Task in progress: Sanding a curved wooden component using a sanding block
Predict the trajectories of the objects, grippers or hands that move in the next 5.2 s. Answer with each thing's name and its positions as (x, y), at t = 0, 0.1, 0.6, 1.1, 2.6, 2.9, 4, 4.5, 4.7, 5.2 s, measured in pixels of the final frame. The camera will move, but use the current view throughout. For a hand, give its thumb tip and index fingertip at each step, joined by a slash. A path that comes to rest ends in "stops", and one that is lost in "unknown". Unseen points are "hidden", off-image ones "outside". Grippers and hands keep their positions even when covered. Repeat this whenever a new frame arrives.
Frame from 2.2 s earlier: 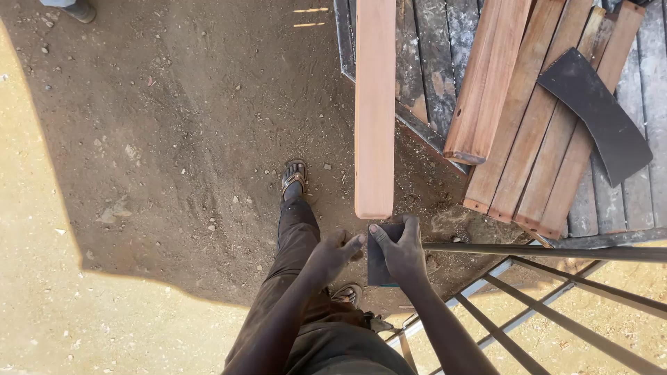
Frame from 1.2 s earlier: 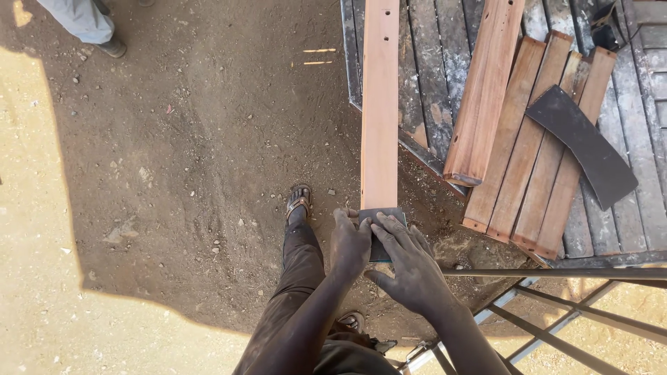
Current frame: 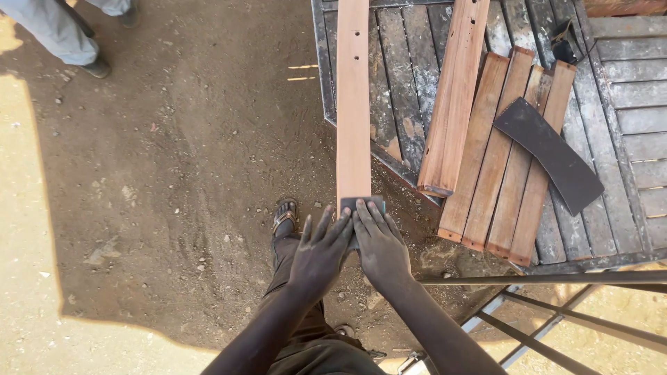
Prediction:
dark sanding block: (363, 222) (358, 182) (351, 25) (353, 35) (362, 204) (366, 155) (356, 166) (348, 217) (360, 141) (356, 181)
left hand: (354, 249)/(354, 221) (351, 207)/(350, 179) (336, 42)/(345, 20) (344, 52)/(346, 29) (348, 229)/(355, 202) (350, 183)/(358, 155) (339, 192)/(349, 163) (325, 245)/(341, 209) (342, 164)/(353, 139) (337, 205)/(350, 175)
right hand: (360, 244)/(355, 215) (358, 201)/(350, 176) (349, 31)/(346, 12) (351, 54)/(348, 30) (363, 224)/(356, 200) (364, 178)/(362, 152) (358, 184)/(347, 160) (349, 239)/(338, 208) (355, 162)/(355, 139) (356, 202)/(350, 177)

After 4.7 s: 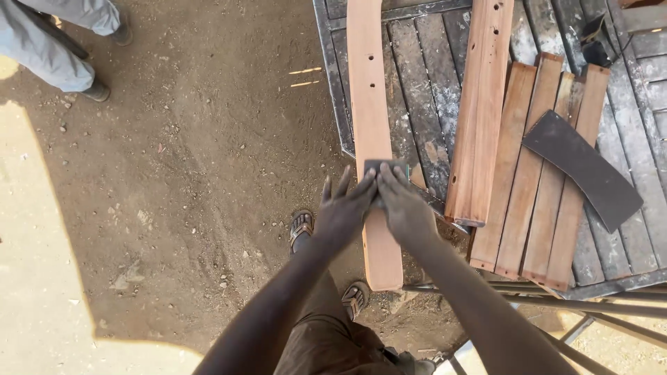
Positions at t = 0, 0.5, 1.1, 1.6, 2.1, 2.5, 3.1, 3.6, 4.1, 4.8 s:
dark sanding block: (387, 183) (386, 228) (387, 228) (387, 269) (391, 262) (391, 176) (384, 145) (389, 182) (392, 247) (372, 28)
left hand: (370, 209)/(379, 182) (368, 255)/(380, 225) (373, 258)/(381, 227) (372, 301)/(381, 271) (378, 293)/(384, 264) (375, 201)/(383, 178) (372, 172)/(376, 145) (376, 206)/(381, 181) (375, 280)/(382, 246) (364, 52)/(363, 30)
right hand: (382, 204)/(381, 180) (388, 248)/(379, 221) (388, 251)/(382, 222) (390, 295)/(381, 263) (388, 285)/(383, 255) (392, 194)/(384, 172) (387, 167)/(381, 142) (390, 200)/(382, 178) (394, 271)/(381, 240) (373, 51)/(365, 29)

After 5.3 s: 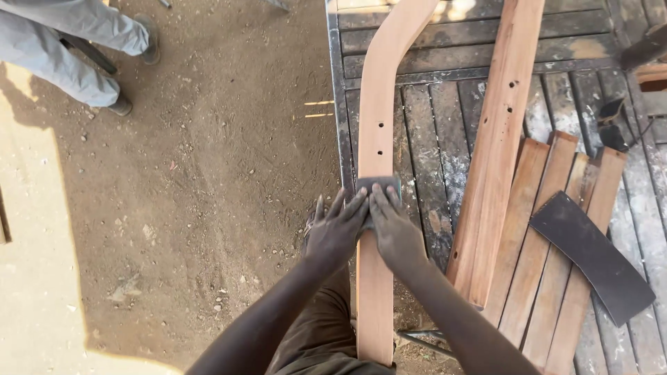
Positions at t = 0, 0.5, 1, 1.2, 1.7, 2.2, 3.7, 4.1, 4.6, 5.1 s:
dark sanding block: (378, 203) (384, 54) (377, 160) (378, 152) (383, 51) (375, 180) (368, 125) (376, 246) (395, 93) (384, 253)
left hand: (366, 229)/(369, 201) (373, 65)/(376, 52) (368, 183)/(369, 156) (371, 176)/(370, 149) (378, 67)/(376, 48) (369, 204)/(365, 177) (363, 145)/(362, 118) (366, 273)/(369, 243) (389, 110)/(388, 93) (376, 280)/(376, 251)
right hand: (384, 223)/(372, 198) (385, 73)/(378, 52) (379, 180)/(372, 155) (384, 175)/(375, 148) (387, 71)/(383, 49) (379, 201)/(369, 174) (378, 144)/(363, 121) (371, 268)/(366, 240) (397, 108)/(391, 94) (380, 282)/(378, 253)

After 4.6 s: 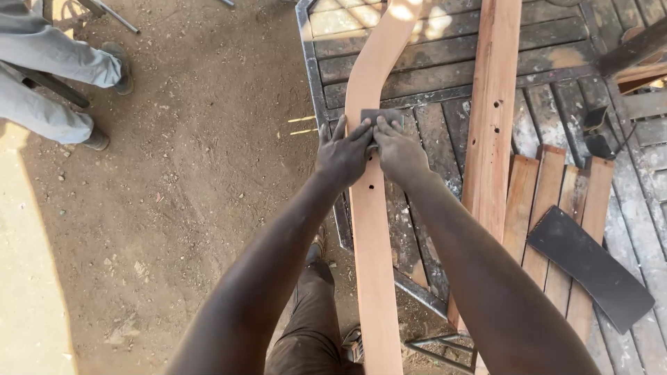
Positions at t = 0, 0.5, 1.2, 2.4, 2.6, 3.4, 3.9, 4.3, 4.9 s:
dark sanding block: (381, 129) (387, 302) (380, 174) (391, 368) (385, 308) (386, 270) (388, 267) (385, 323) (393, 306)
left hand: (377, 149)/(374, 129) (381, 334)/(379, 301) (379, 200)/(372, 174) outside/(381, 374) (377, 338)/(377, 309) (362, 304)/(379, 277) (385, 295)/(381, 267) (377, 366)/(379, 329) (386, 345)/(385, 310)
right hand: (384, 144)/(376, 129) (386, 332)/(380, 301) (385, 199)/(375, 174) outside/(383, 372) (398, 338)/(381, 312) (389, 296)/(381, 272) (387, 292)/(387, 272) (397, 350)/(381, 324) (391, 338)/(386, 311)

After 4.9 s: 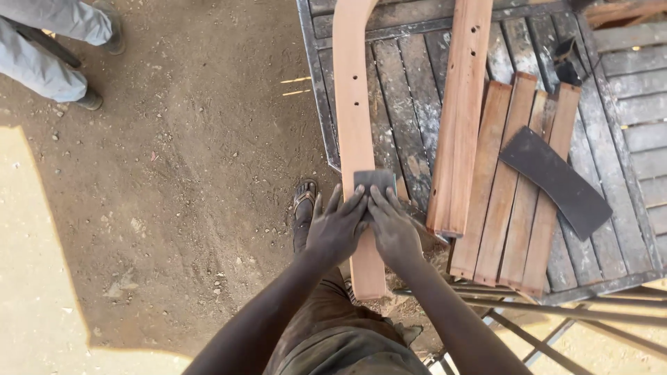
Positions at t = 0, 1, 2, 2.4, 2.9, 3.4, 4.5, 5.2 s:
dark sanding block: (375, 195) (377, 209) (374, 151) (371, 128) (366, 155) (361, 150) (361, 144) (361, 157)
left hand: (369, 225)/(368, 198) (349, 189)/(347, 187) (318, 79)/(317, 95) stops
right hand: (374, 224)/(369, 202) (365, 208)/(379, 189) (359, 131)/(391, 125) (360, 113)/(382, 104) (355, 140)/(378, 129) (353, 135)/(377, 124) (354, 127)/(374, 118) (352, 141)/(373, 128)

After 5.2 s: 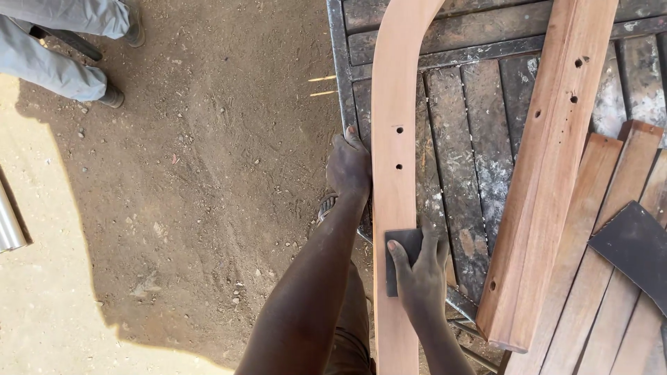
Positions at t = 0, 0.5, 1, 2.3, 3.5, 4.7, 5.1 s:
dark sanding block: (403, 261) (403, 273) (401, 268) (418, 184) (413, 181) (401, 249) (402, 247)
right hand: (394, 243)/(423, 216) (391, 253)/(423, 231) (392, 247)/(422, 221) (402, 167)/(430, 148) (402, 161)/(427, 143) (387, 230)/(428, 203) (389, 230)/(427, 197)

